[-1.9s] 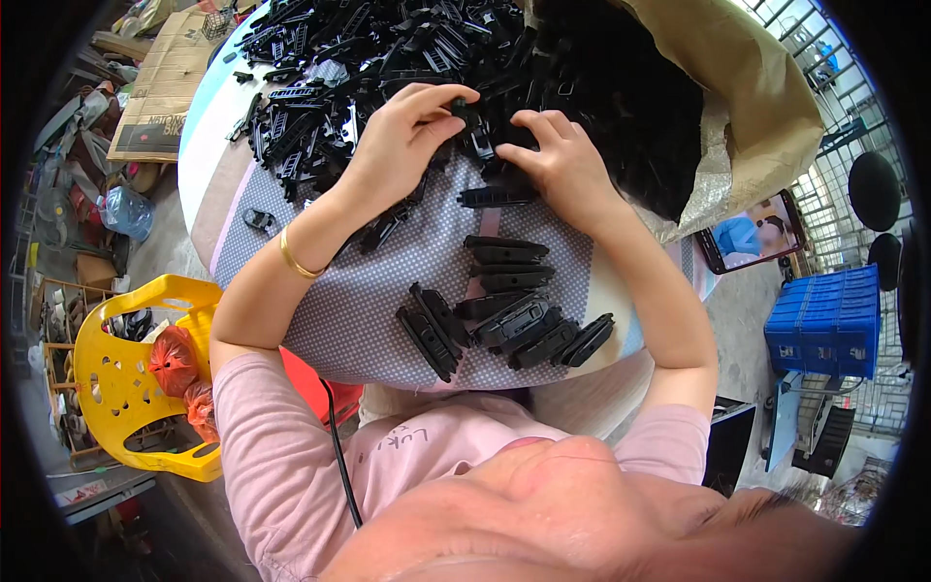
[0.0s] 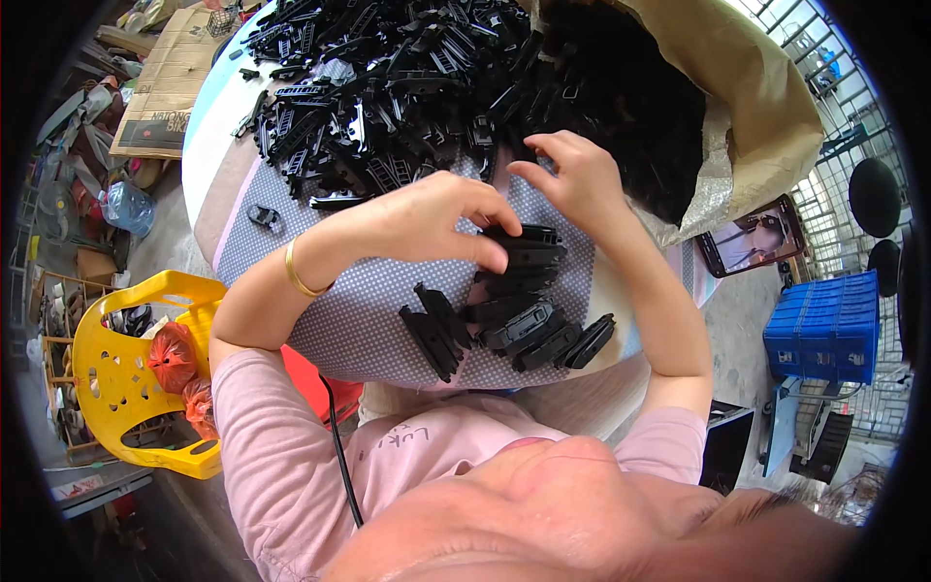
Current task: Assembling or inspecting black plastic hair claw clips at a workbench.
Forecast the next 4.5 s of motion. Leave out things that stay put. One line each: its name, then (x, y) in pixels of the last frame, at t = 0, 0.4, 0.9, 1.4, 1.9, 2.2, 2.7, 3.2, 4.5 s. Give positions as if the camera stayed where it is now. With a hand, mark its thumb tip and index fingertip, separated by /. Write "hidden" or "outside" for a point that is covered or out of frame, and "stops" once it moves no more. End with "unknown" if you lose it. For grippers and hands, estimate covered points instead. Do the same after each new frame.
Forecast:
black plastic clip: hidden (545, 154) (518, 146) (517, 160) (494, 171) (499, 178) (528, 230) (527, 236) hidden
black plastic clip: hidden hidden hidden hidden hidden hidden hidden (567, 152) (512, 166)
left hand: (494, 243)/(503, 219) (488, 162)/(494, 133) (451, 106)/(483, 128) (474, 123)/(496, 146) (491, 189)/(494, 160) (484, 196)/(499, 153) (507, 240)/(530, 204) (374, 244)/(373, 181) (491, 175)/(496, 139)
right hand: (519, 165)/(530, 147) (542, 170)/(540, 136) (516, 166)/(521, 129) (519, 179)/(519, 143) (512, 188)/(505, 152) (512, 203)/(511, 157) (592, 162)/(589, 137) (559, 175)/(559, 148) (517, 180)/(519, 150)

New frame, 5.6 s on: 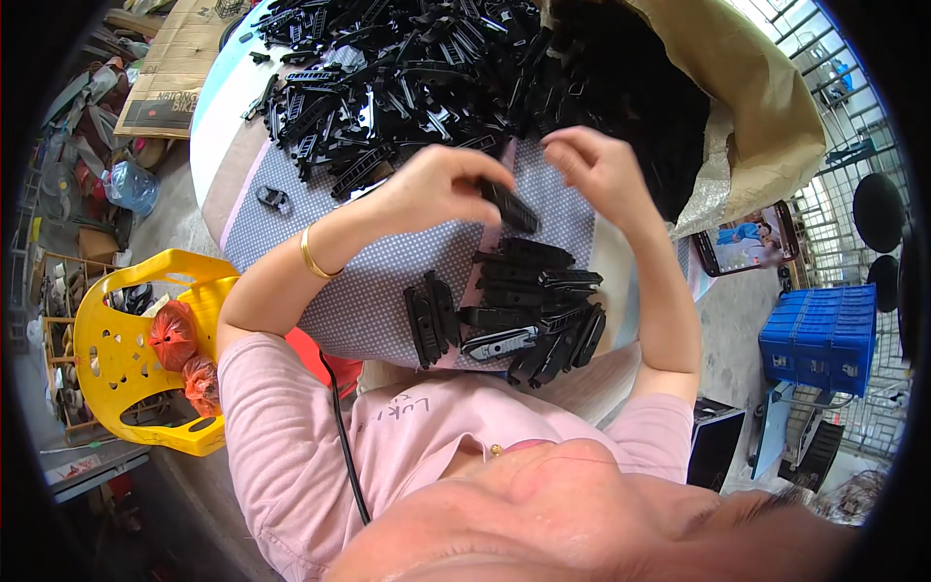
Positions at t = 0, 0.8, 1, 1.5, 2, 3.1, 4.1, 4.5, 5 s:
black plastic clip: (508, 205) (524, 193) (524, 233) hidden hidden hidden hidden hidden hidden
black plastic clip: hidden (469, 155) (489, 178) (497, 166) (510, 172) (541, 212) hidden hidden hidden
black plastic clip: hidden hidden hidden hidden hidden (554, 119) (500, 183) (509, 209) (494, 228)
left hand: (488, 222)/(506, 187) (463, 200)/(477, 177) (474, 196)/(486, 159) (465, 124)/(497, 143) (493, 179)/(498, 152) (472, 173)/(473, 155) (487, 200)/(497, 159) (486, 215)/(498, 181) (450, 122)/(457, 108)
right hand: (545, 155)/(551, 138) (536, 202)/(523, 173) (529, 245)/(512, 217) (510, 187)/(503, 150) (510, 184)/(516, 136) (573, 134)/(572, 117) (516, 206)/(514, 153) (519, 229)/(520, 200) (543, 143)/(552, 120)

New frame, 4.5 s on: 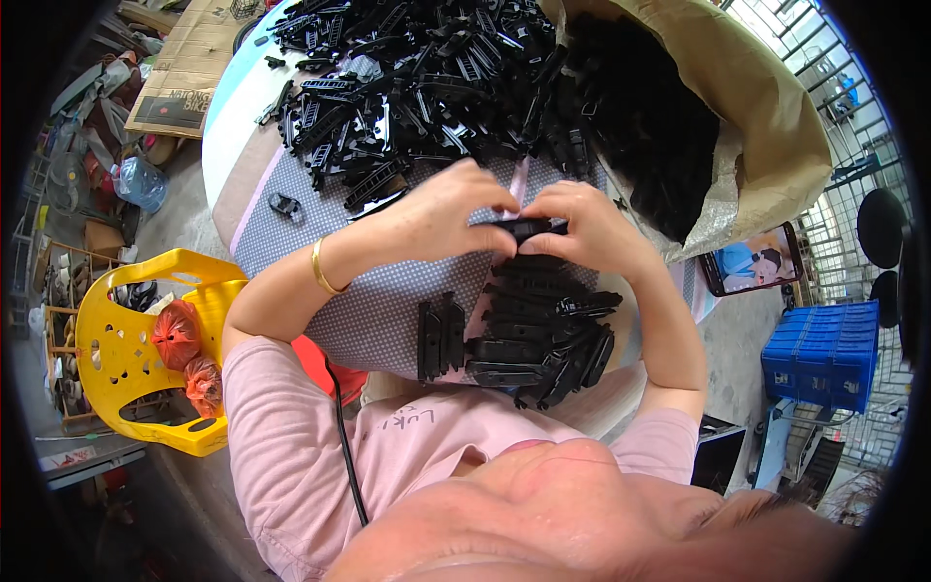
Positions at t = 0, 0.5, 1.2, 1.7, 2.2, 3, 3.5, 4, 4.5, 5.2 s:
black plastic clip: (521, 227) (505, 245) (505, 245) (505, 245) hidden hidden hidden hidden hidden hidden
black plastic clip: hidden (486, 138) (502, 168) (514, 190) (495, 244) (495, 244) (495, 244) (495, 244) hidden hidden
black plastic clip: hidden hidden hidden hidden hidden (525, 168) (517, 179) (515, 186) (515, 255) hidden
black plastic clip: hidden hidden hidden hidden hidden hidden hidden hidden (451, 161) (487, 181)
left hand: (498, 233)/(511, 199) (465, 138)/(472, 124) (507, 183)/(510, 151) (502, 204)/(516, 170) (499, 190)/(501, 177) (500, 145)/(519, 140) (511, 194)/(519, 166) (501, 199)/(513, 166) (518, 273)/(532, 247) (496, 154)/(498, 175)
right hand: (529, 247)/(531, 218) (555, 161)/(565, 138) (524, 190)/(527, 163) (517, 219)/(527, 182) (558, 160)/(562, 141) (542, 175)/(527, 152) (537, 188)/(547, 140) (523, 215)/(531, 179) (569, 167)/(579, 138) (533, 198)/(529, 156)

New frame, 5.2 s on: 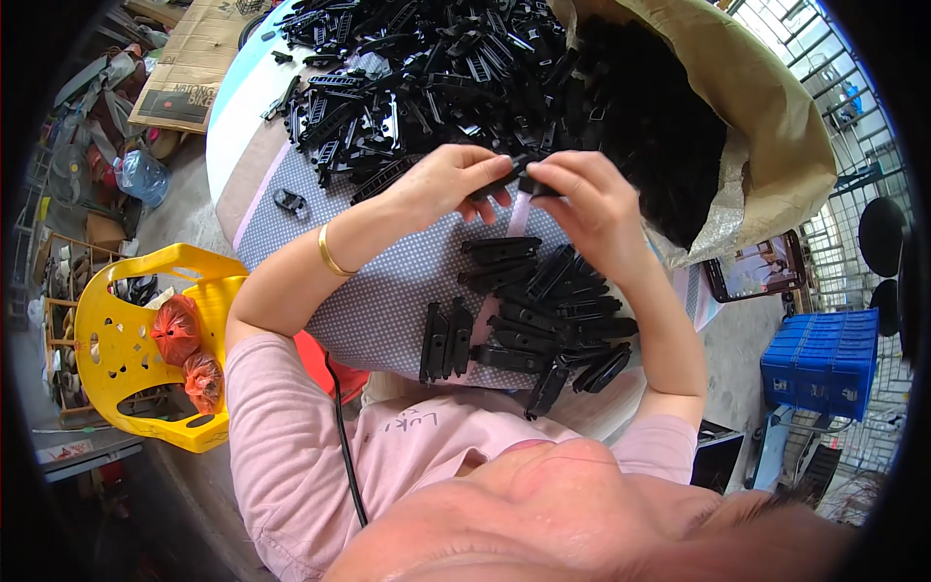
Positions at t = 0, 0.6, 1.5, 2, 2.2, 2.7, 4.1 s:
black plastic clip: (498, 182) (517, 196) (517, 228) (517, 228) (517, 228) hidden hidden
black plastic clip: hidden hidden hidden (617, 146) (576, 163) (544, 200) (525, 250)
left hand: (507, 155)/(508, 176) (508, 221)/(514, 186) (408, 216)/(411, 163) (473, 187)/(489, 166) (507, 153)/(512, 146) (522, 172)/(538, 177) (520, 264)/(540, 235)
right hand: (543, 200)/(542, 158) (525, 220)/(527, 157) (568, 169)/(578, 151) (602, 158)/(618, 125) (575, 182)/(591, 139) (534, 215)/(552, 189) (574, 158)/(573, 134)

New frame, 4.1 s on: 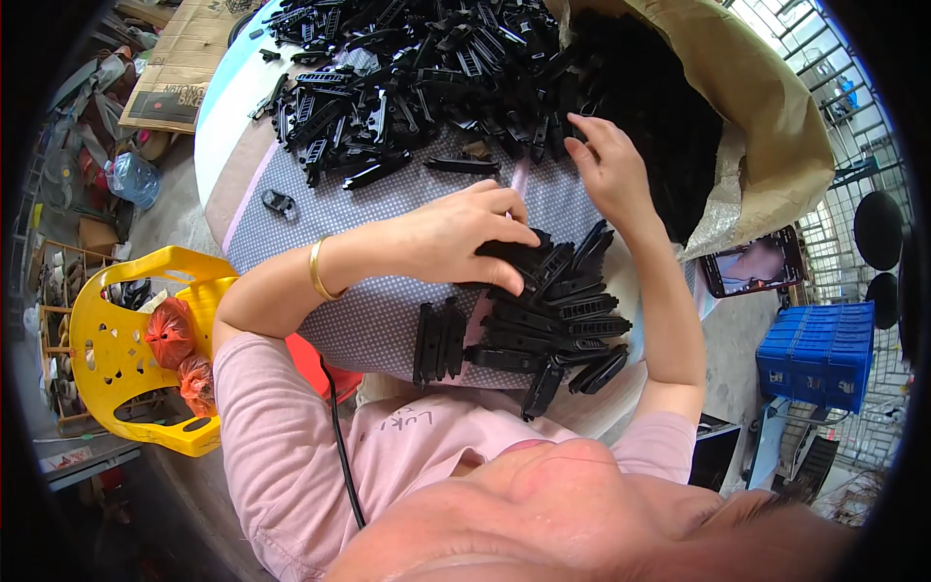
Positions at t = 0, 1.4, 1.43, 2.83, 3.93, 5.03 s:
black plastic clip: hidden (545, 181) (541, 179) (521, 253) hidden hidden
black plastic clip: hidden hidden hidden (466, 172) (525, 152) (520, 181)
left hand: (511, 262)/(531, 232) (497, 131)/(512, 150) (499, 138)/(511, 152) (510, 275)/(533, 232) (496, 168)/(510, 132) (507, 194)/(510, 164)
right hand: (565, 152)/(564, 128) (549, 185)/(542, 140) (547, 188)/(537, 146) (571, 150)/(570, 132) (550, 151)/(541, 154) (527, 211)/(539, 171)

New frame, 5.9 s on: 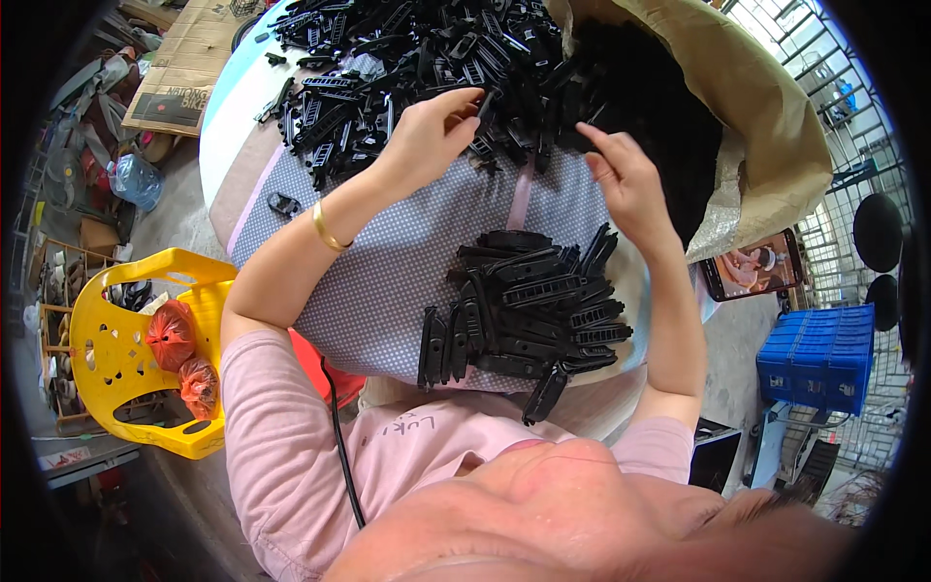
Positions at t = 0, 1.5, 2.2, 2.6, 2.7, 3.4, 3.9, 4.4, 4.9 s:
black plastic clip: (484, 113) (534, 216) (524, 222) (524, 222) (524, 222) hidden hidden hidden hidden
black plastic clip: hidden hidden (625, 155) (546, 173) (548, 169) (531, 179) (532, 189) (529, 218) (529, 218)
left hand: (475, 123)/(481, 95) (508, 205)/(527, 165) (473, 133)/(476, 95) (513, 184)/(531, 160) (513, 172)/(533, 152) (522, 184)/(526, 146) (522, 201)/(529, 166) (435, 114)/(450, 94) (506, 174)/(495, 133)
right hand: (589, 160)/(587, 132) (536, 234)/(539, 203) (628, 172)/(619, 145) (556, 192)/(555, 157) (555, 190)/(559, 156) (536, 203)/(548, 168) (532, 216)/(542, 184) (550, 213)/(553, 194) (601, 164)/(611, 148)

